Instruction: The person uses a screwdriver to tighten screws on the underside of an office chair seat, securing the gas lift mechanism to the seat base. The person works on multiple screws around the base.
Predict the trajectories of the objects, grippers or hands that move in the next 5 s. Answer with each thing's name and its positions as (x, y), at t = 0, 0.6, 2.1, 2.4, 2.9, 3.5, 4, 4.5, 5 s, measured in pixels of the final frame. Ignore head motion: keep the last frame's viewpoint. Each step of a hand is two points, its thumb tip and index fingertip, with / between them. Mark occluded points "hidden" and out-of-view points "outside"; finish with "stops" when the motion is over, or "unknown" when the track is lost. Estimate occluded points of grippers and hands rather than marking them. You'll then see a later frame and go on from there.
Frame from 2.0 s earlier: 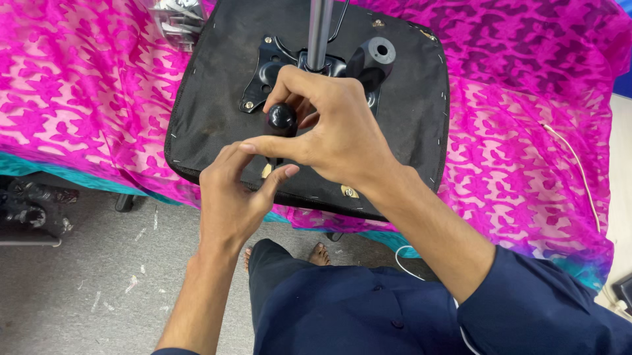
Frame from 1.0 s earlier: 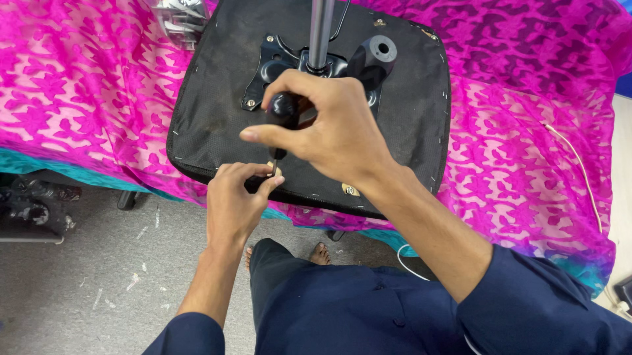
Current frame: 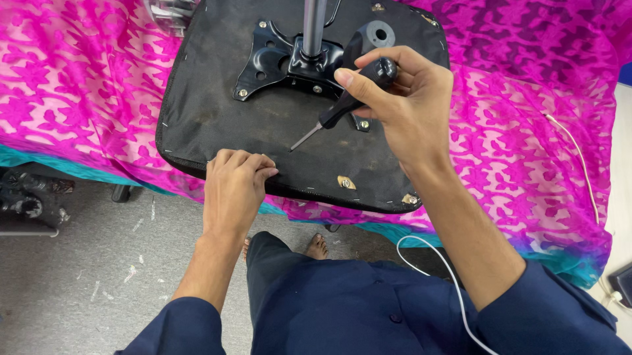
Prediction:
black-handled screwdriver: (349, 100) (349, 101) (342, 106) (343, 107) (309, 127) (276, 130) (242, 146) (246, 148) (281, 136)
left hand: (273, 167)/(269, 168) (274, 166)/(271, 165) (274, 167)/(272, 163) (274, 167)/(271, 162) (273, 171)/(270, 163) (277, 164)/(268, 147) (262, 177)/(243, 161) (309, 190)/(246, 166) (296, 170)/(283, 157)
right hand: (344, 75)/(356, 65) (342, 77)/(352, 66) (337, 84)/(346, 71) (337, 87)/(346, 72) (293, 125)/(302, 101) (257, 139)/(245, 103) (229, 164)/(207, 130) (231, 161)/(212, 131) (263, 139)/(254, 106)

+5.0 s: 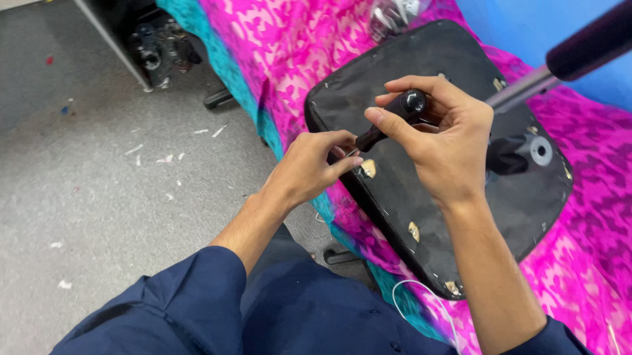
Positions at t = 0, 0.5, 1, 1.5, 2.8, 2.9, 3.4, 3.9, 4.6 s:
black-handled screwdriver: (385, 123) (414, 151) (426, 164) (431, 164) (399, 126) (397, 120) (410, 119) (403, 123) (408, 133)
small silver screw: hidden (353, 169) hidden hidden (337, 150) stops
left hand: (360, 163)/(358, 148) (354, 175)/(362, 165) (354, 183)/(360, 176) (361, 184)/(366, 177) (336, 153)/(339, 145) stops
right hand: (373, 114)/(388, 87) (411, 138)/(434, 121) (423, 150)/(450, 138) (428, 147)/(456, 132) (378, 120)/(416, 93) (373, 118)/(412, 91) (389, 115)/(430, 87) (377, 118)/(419, 99) (388, 129)/(425, 114)

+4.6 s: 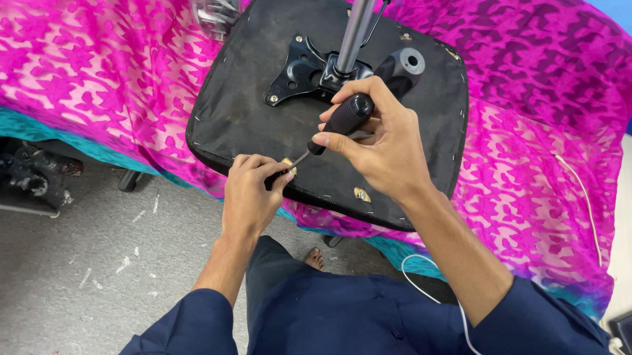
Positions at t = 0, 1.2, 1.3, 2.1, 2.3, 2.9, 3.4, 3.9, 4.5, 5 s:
black-handled screwdriver: (335, 127) (346, 128) (343, 128) (313, 114) (306, 118) (309, 125) (295, 131) (307, 129) (307, 126) (305, 113)
right hand: (318, 136)/(337, 103) (326, 134)/(346, 103) (322, 134)/(344, 104) (318, 93)/(300, 83) (295, 115)/(293, 106) (278, 118)/(318, 113) (266, 155)/(282, 118) (261, 129)/(288, 117) (267, 125)/(298, 107) (287, 106)/(279, 100)

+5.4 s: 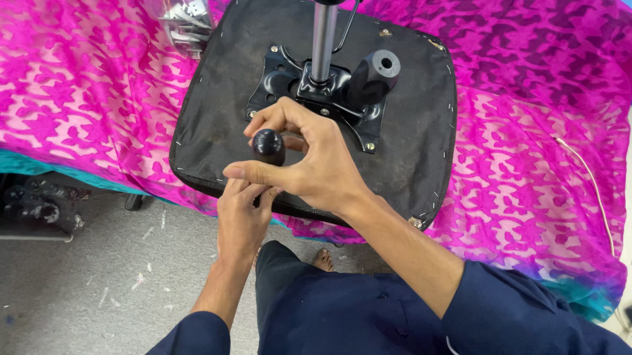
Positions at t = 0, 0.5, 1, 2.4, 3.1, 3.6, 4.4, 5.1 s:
black-handled screwdriver: (268, 152) (279, 150) (274, 152) (285, 164) (275, 160) (279, 155) (276, 136) (277, 152)
left hand: (280, 187)/(273, 179) (275, 188)/(275, 180) (276, 187)/(274, 181) (290, 190)/(284, 178) (283, 188)/(275, 181) (281, 182)/(267, 165) (273, 183)/(277, 172) (279, 188)/(274, 180)
right hand: (234, 176)/(264, 145) (237, 153)/(249, 140) (247, 169)/(261, 140) (246, 171)/(275, 148) (252, 184)/(269, 145) (246, 177)/(257, 136) (268, 154)/(253, 111) (244, 172)/(248, 124)

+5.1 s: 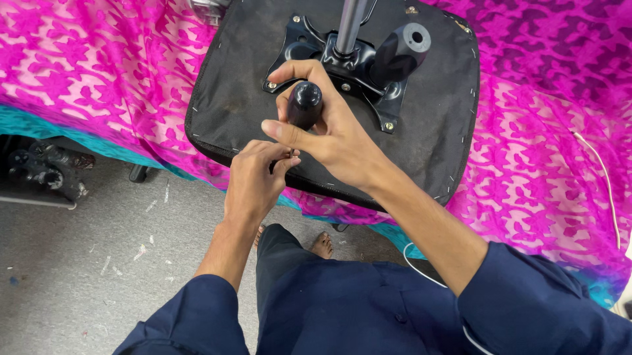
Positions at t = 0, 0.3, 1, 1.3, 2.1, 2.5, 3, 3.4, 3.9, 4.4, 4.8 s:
black-handled screwdriver: (302, 113) (290, 109) (290, 119) (292, 111) (304, 112) (308, 111) (312, 109) (315, 122) (311, 116) (317, 115) (361, 109)
left hand: (296, 159)/(291, 151) (292, 159)/(294, 152) (295, 154)/(289, 151) (299, 157)/(290, 153) (295, 160)/(292, 155) (294, 159)/(291, 149) (302, 161)/(291, 151) (298, 158)/(291, 152) (294, 157)/(293, 149) (293, 159)/(294, 148) (324, 152)/(327, 141)
right hand: (268, 131)/(274, 83) (272, 130)/(279, 91) (280, 149)/(277, 92) (270, 144)/(283, 102) (284, 137)/(280, 95) (271, 137)/(300, 100) (281, 132)/(299, 98) (278, 142)/(283, 97) (280, 123)/(293, 107) (274, 118)/(299, 102) (335, 115)/(347, 89)

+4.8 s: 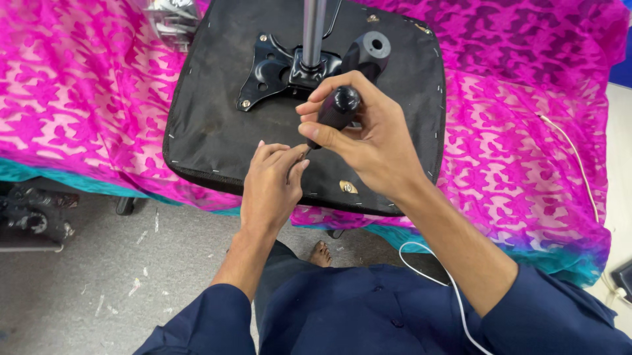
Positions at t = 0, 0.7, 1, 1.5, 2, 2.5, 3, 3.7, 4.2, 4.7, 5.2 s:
black-handled screwdriver: (331, 118) (434, 104) (433, 102) (431, 101) (437, 101) (426, 96) (411, 86) (411, 88) (399, 77) (393, 74) (388, 73)
left hand: (304, 162)/(306, 151) (366, 132)/(370, 126) (359, 146)/(362, 137) (360, 147)/(364, 133) (359, 146)/(365, 135) (360, 147)/(363, 130) (360, 147)/(365, 133) (361, 146)/(366, 134) (391, 125)/(374, 98) (384, 104)/(376, 88) (368, 103)/(377, 81)
right hand: (306, 127)/(315, 101) (424, 97)/(443, 79) (423, 96)/(440, 78) (423, 97)/(439, 79) (431, 96)/(444, 77) (402, 94)/(435, 80) (379, 70)/(402, 73) (401, 66)/(413, 56) (388, 76)/(392, 56) (376, 76)/(390, 60) (369, 66)/(389, 60)

